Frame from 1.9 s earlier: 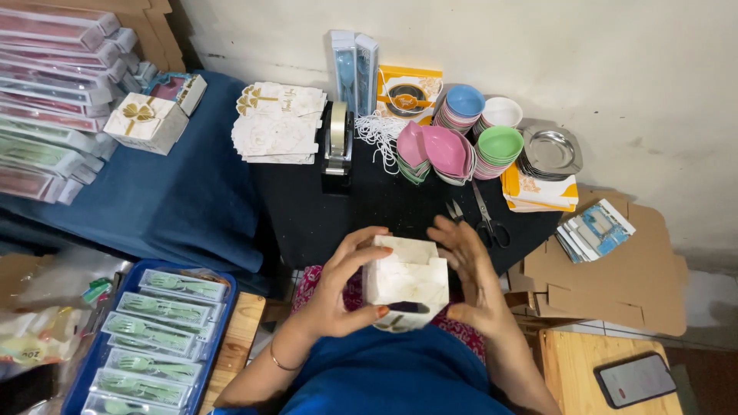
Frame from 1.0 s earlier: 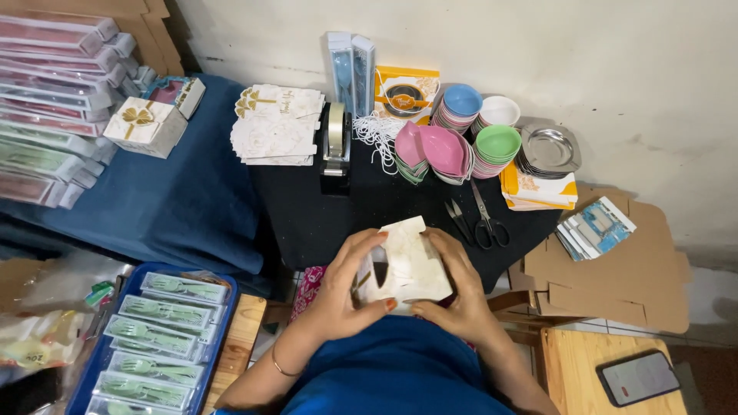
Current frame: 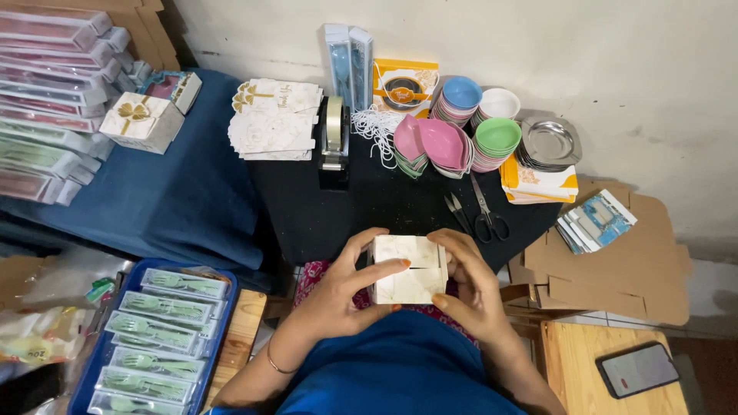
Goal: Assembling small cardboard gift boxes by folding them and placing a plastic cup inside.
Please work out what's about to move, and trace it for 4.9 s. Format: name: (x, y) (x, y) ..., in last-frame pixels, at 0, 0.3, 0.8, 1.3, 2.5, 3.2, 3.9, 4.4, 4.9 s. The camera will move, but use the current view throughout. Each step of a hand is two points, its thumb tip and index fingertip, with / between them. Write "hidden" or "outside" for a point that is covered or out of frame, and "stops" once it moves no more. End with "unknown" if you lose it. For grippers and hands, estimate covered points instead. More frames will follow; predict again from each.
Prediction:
white cardboard gift box: (409, 270) (409, 274) (404, 278) (403, 262) (390, 237) (390, 257) (410, 282) (419, 294) (412, 281)
left hand: (397, 305)/(406, 265) (402, 312)/(410, 269) (394, 309)/(405, 261) (390, 286)/(379, 235) (383, 253)/(370, 230) (382, 293)/(391, 268) (394, 316)/(421, 305) (399, 321)/(431, 308) (407, 314)/(419, 276)
right hand: (432, 294)/(433, 238) (442, 276)/(434, 249) (427, 284)/(430, 253) (426, 273)/(430, 241) (406, 269)/(420, 231) (470, 255)/(464, 230) (430, 266)/(432, 257) (435, 270)/(431, 264) (427, 317)/(433, 289)

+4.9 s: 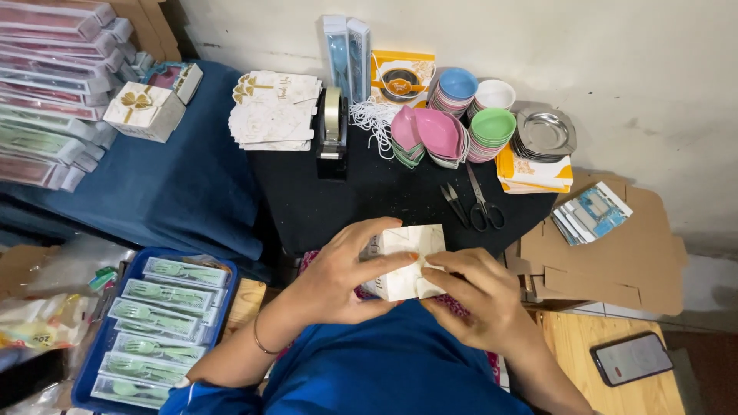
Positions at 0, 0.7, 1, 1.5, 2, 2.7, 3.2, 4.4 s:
white cardboard gift box: (406, 263) (409, 264) (407, 267) (417, 269) (419, 270) (384, 227) (363, 211) (366, 179)
left hand: (401, 296)/(413, 257) (406, 294)/(417, 254) (405, 295)/(416, 252) (410, 296)/(417, 248) (415, 299)/(417, 237) (347, 203)/(375, 214) (331, 205)/(321, 181) (367, 239)/(351, 175)
right hand: (420, 297)/(426, 270) (446, 286)/(430, 277) (438, 288)/(430, 281) (426, 293)/(428, 269) (420, 303)/(428, 234) (435, 260)/(446, 206) (431, 231)/(418, 213) (397, 233)/(389, 196)

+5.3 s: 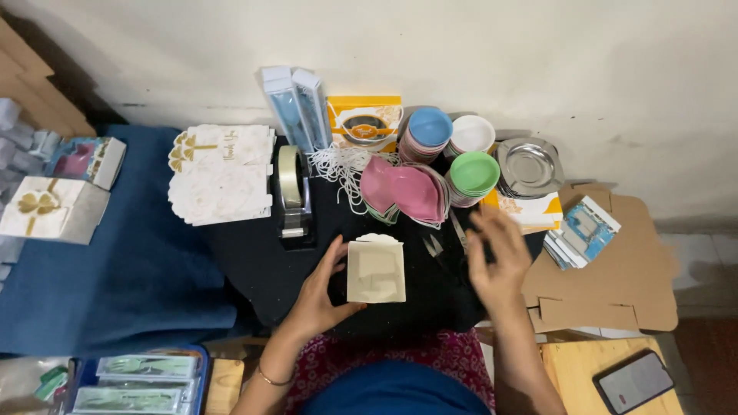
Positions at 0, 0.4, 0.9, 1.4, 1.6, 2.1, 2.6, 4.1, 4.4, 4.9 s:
green plastic cup: (474, 172) (474, 172) (479, 172) (487, 180) (476, 227) (415, 300) (346, 320) (389, 349) (396, 356) (396, 359)
small black thread snips: (437, 254) (437, 254) (437, 254) (437, 254) (437, 254) (437, 254) (437, 254) (442, 338) (424, 343) (422, 355)
left hand: (365, 306)/(337, 236) (367, 304)/(349, 241) (366, 308)/(346, 243) (369, 313)/(339, 241) (351, 314)/(323, 269) (400, 359)/(381, 281) (357, 350)/(329, 292) (414, 383)/(378, 333) (420, 390)/(388, 341) (422, 396)/(390, 344)
right hand: (473, 231)/(474, 215) (487, 194)/(474, 181) (481, 193)/(475, 192) (509, 200)/(494, 205) (506, 245)/(493, 266) (445, 320)/(434, 314) (475, 268)/(468, 258) (443, 349)/(439, 309) (435, 357)/(424, 322) (434, 369)/(418, 335)

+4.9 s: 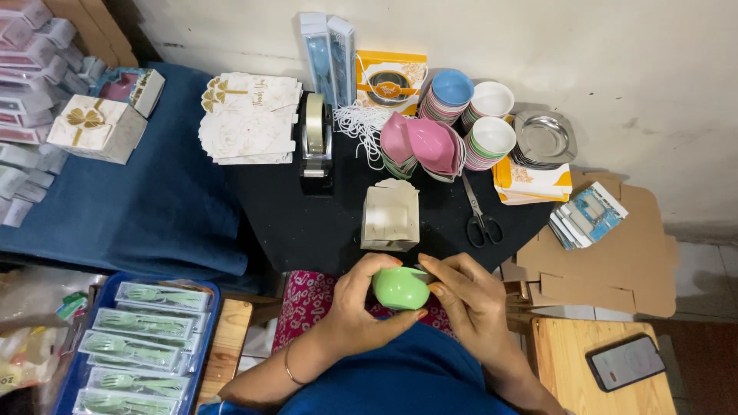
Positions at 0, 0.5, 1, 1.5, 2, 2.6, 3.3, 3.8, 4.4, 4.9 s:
green plastic cup: (400, 287) (400, 284) (401, 287) (401, 288) (403, 285) (406, 274) (414, 291) (411, 293) (411, 294) (418, 305)
small black thread snips: (427, 277) (426, 274) (427, 275) (423, 278) (447, 279) (456, 278) (448, 278) (444, 284) (441, 288) (437, 292)
left hand: (423, 314)/(398, 265) (421, 309)/(397, 262) (422, 312)/(399, 265) (420, 313)/(402, 266) (421, 309)/(406, 262) (413, 295)/(408, 246) (404, 300)/(419, 250) (404, 303)/(416, 247) (403, 304)/(419, 250) (410, 315)/(429, 259)
right hand: (437, 286)/(425, 255) (436, 283)/(426, 255) (436, 281)/(429, 253) (436, 287)/(424, 259) (446, 290)/(435, 257) (444, 283)/(435, 259) (455, 287)/(444, 259) (451, 291)/(441, 262) (448, 296)/(435, 266) (444, 297)/(427, 270)

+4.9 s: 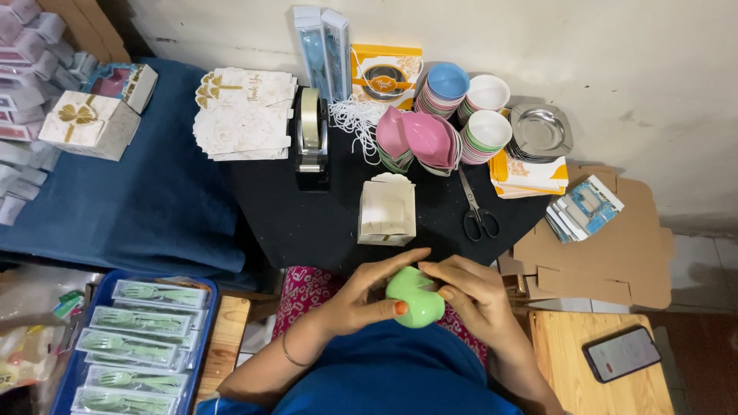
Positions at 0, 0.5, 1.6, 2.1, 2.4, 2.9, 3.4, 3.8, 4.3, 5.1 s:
green plastic cup: (415, 297) (410, 296) (413, 285) (415, 273) (412, 270) (405, 263) (414, 275) (414, 267) (404, 266) (409, 269)
small black thread snips: (434, 284) (437, 281) hidden (471, 278) (475, 275) (471, 263) (462, 268) (455, 272) (446, 277) (443, 275)
left hand: (407, 308)/(426, 251) (397, 301)/(423, 250) (405, 304)/(415, 240) (411, 289)/(408, 228) (415, 290)/(411, 235) (415, 287)/(403, 271) (422, 299)/(411, 283) (424, 291)/(402, 241) (416, 292)/(397, 229) (417, 295)/(405, 236)
right hand: (441, 289)/(424, 263) (445, 288)/(431, 262) (442, 279)/(428, 263) (441, 275)/(439, 265) (445, 272)/(443, 274) (483, 273)/(457, 232) (453, 273)/(440, 243) (442, 283)/(435, 267) (451, 285)/(442, 252) (448, 283)/(442, 258)

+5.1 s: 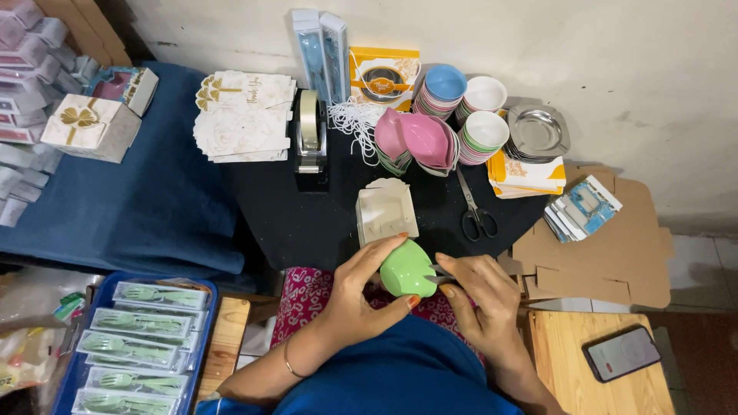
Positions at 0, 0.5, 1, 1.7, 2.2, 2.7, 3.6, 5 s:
white cardboard gift box: (386, 212) (386, 212) (386, 212) (386, 212) (386, 212) (371, 219) (381, 219) (388, 215)
green plastic cup: (408, 270) (412, 277) (421, 294) (403, 305) (410, 228) (384, 217) (386, 226) (387, 222)
small black thread snips: (442, 276) (439, 271) (446, 252) (431, 209) stops
left hand: (416, 295)/(405, 237) (420, 300)/(411, 242) (426, 319)/(431, 260) (392, 307)/(423, 276) (362, 268)/(358, 235) (381, 248)/(355, 186) (385, 254)/(360, 189) (381, 250)/(381, 217)
right hand: (446, 283)/(441, 259) (449, 278)/(440, 256) (454, 259)/(451, 240) (416, 339)/(408, 274) (409, 253)/(417, 202) (371, 230)/(382, 204) (391, 207)/(382, 205) (398, 249)/(397, 217)

